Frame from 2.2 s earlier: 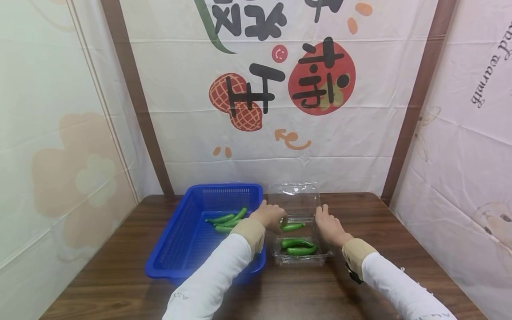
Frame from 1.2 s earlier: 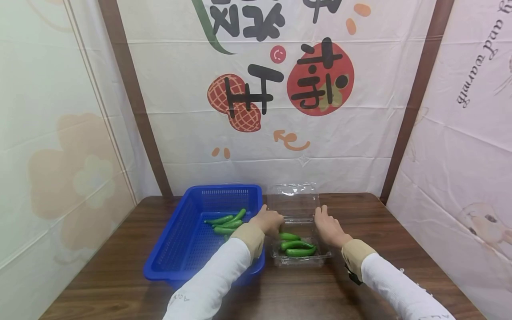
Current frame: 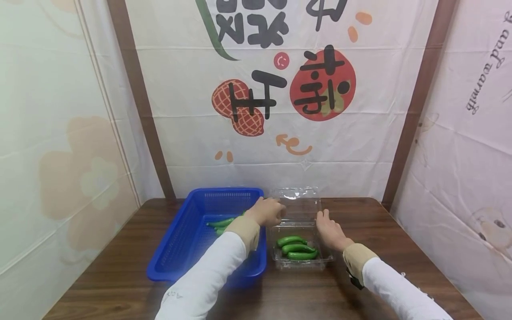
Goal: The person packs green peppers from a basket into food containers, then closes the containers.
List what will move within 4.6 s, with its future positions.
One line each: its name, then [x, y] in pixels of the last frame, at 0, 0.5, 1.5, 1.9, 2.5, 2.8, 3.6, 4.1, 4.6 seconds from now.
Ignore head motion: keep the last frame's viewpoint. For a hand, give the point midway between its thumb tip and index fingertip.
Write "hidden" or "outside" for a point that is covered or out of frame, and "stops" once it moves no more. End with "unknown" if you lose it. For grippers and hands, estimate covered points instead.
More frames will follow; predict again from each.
green pepper: hidden hidden [223, 257] [223, 257] [222, 258] [220, 255] [236, 232] [245, 218] [254, 213]
left hand: [270, 218] [253, 210] [215, 243] [217, 248] [216, 251] [214, 247] [214, 237] [229, 228] [239, 221]

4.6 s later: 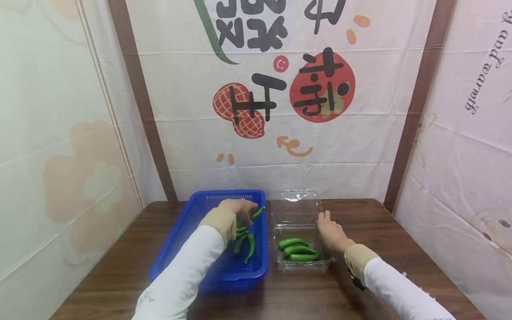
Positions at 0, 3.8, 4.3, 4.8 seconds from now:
green pepper: [256, 214] [304, 260] stops

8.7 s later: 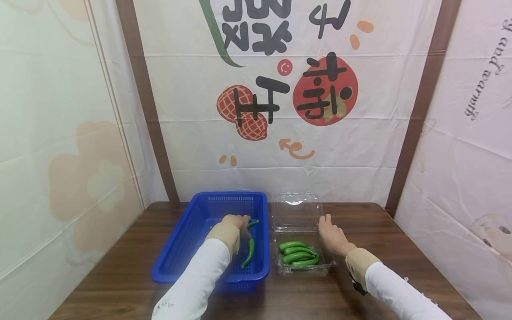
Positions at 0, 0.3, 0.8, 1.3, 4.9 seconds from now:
green pepper: hidden [253, 217] [263, 209] [283, 213] [300, 259]

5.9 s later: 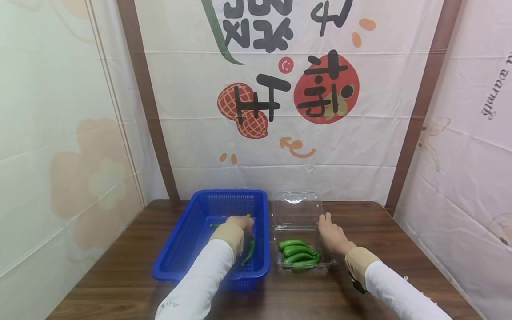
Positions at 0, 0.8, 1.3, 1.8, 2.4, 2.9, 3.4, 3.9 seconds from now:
curved green pepper: [250, 250] [250, 249] [251, 240] [251, 232] [258, 214] [272, 211] [287, 208] [302, 217]
left hand: [242, 235] [239, 246] unknown

